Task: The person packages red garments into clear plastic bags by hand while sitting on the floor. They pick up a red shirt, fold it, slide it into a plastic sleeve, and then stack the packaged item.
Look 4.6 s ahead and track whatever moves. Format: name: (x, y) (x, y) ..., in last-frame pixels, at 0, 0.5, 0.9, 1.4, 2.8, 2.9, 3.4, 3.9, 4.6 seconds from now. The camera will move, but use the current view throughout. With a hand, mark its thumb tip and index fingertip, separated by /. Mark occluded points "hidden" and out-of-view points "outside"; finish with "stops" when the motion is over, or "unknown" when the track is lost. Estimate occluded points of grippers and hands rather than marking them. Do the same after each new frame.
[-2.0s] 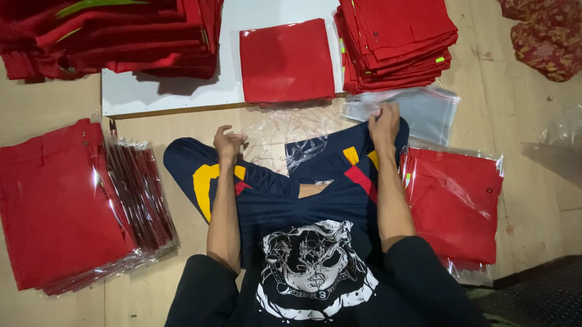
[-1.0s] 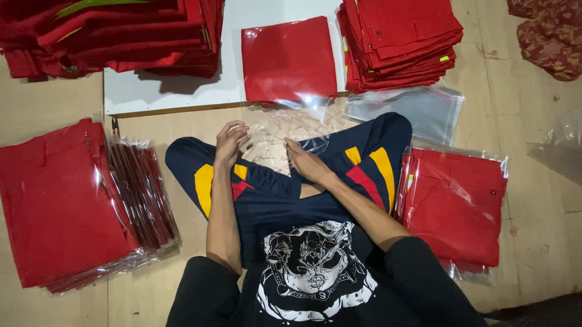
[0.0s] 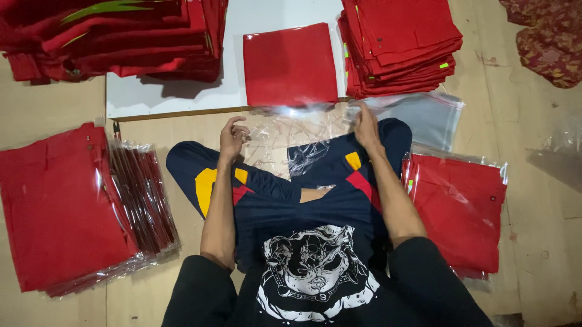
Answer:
left hand: (239, 134)/(245, 119) (246, 127)/(246, 108) (247, 121)/(247, 116) (243, 120)/(243, 118) (302, 153)/(294, 143) (298, 152)/(293, 144) (306, 172)/(310, 174) (279, 164)/(278, 154) (270, 148)/(272, 147)
right hand: (357, 116)/(351, 105) (345, 112)/(339, 99) (343, 112)/(340, 102) (343, 110)/(342, 103) stops

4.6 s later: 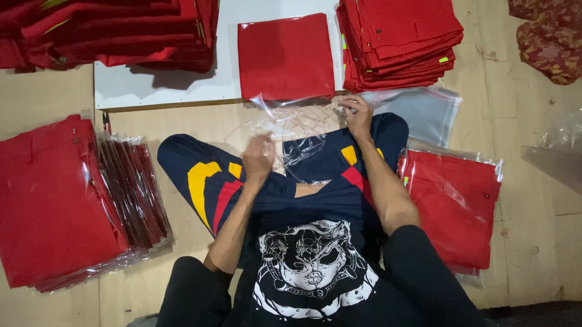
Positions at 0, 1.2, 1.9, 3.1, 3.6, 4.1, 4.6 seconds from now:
left hand: (267, 143)/(268, 142) (240, 118)/(240, 112) (236, 115)/(239, 112) (241, 118)/(242, 114) (239, 117)/(242, 114) (241, 110)/(241, 106) (237, 105)/(237, 105)
right hand: (343, 108)/(338, 102) (338, 109)/(334, 104) (347, 106)/(339, 103) (352, 110)/(344, 104) (350, 106)/(344, 101) (344, 91)/(340, 89) (344, 89)/(341, 86)

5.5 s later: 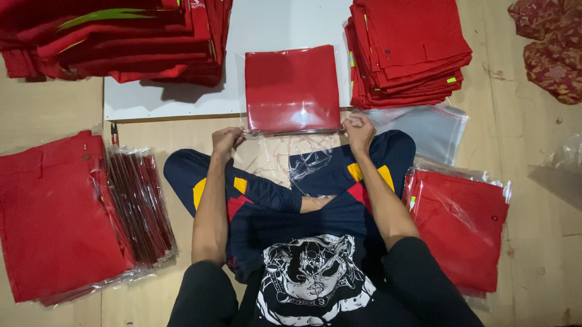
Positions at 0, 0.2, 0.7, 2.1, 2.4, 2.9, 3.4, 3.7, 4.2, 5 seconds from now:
folded red garment in a clear plastic bag: (292, 91) (291, 93) (292, 94) (297, 101) (296, 102) (298, 107) (295, 108) (293, 108) (301, 99) (296, 81)
left hand: (243, 128)/(244, 129) (241, 131)/(242, 131) (245, 110)/(243, 114) (249, 113)/(250, 115) (255, 111)/(257, 115) (267, 118)/(262, 121) (265, 119)/(261, 120) (263, 117)/(260, 121) (264, 116)/(246, 108) (260, 112)/(264, 116)
right hand: (346, 121)/(348, 117) (345, 123)/(347, 119) (342, 107)/(342, 108) (345, 108)/(343, 112) (343, 110)/(340, 113) (335, 114)/(339, 114) (334, 113)/(336, 115) (333, 118)/(340, 112) (336, 103)/(340, 92) (311, 126)/(297, 111)

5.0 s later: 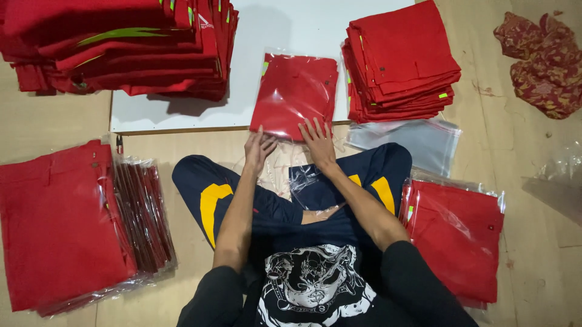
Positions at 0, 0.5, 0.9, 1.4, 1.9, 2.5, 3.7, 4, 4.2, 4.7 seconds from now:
folded red garment in a clear plastic bag: (296, 97) (298, 100) (295, 100) (297, 100) (298, 110) (297, 108) (295, 121) (335, 127) (397, 154) (455, 249)
left hand: (261, 126)/(264, 130) (274, 137)/(267, 133) (278, 123)/(271, 107) (290, 118)/(283, 105) (296, 110)/(290, 96) (297, 106)/(294, 88) (274, 113)/(261, 110) (321, 116)/(307, 109) (383, 134)/(371, 123) (443, 208)/(409, 194)
right hand: (310, 139)/(296, 125) (322, 148)/(323, 125) (313, 120)/(317, 100) (304, 115)/(314, 100) (298, 108)/(308, 94) (298, 102)/(303, 87) (322, 117)/(340, 97) (365, 129)/(384, 107) (438, 160)/(466, 144) (488, 253)/(516, 245)

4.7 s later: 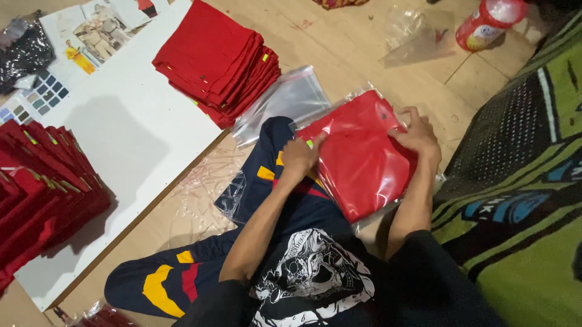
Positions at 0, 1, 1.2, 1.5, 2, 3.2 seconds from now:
left hand: (324, 136)/(302, 145) (358, 134)/(351, 106) (358, 133)/(350, 107) (357, 132)/(350, 108) (357, 133)/(349, 108) (336, 157)/(331, 178)
right hand: (384, 137)/(396, 115) (354, 109)/(354, 94) (354, 109)/(354, 93) (354, 109)/(354, 94) (355, 109)/(356, 94) (342, 101)/(348, 89)

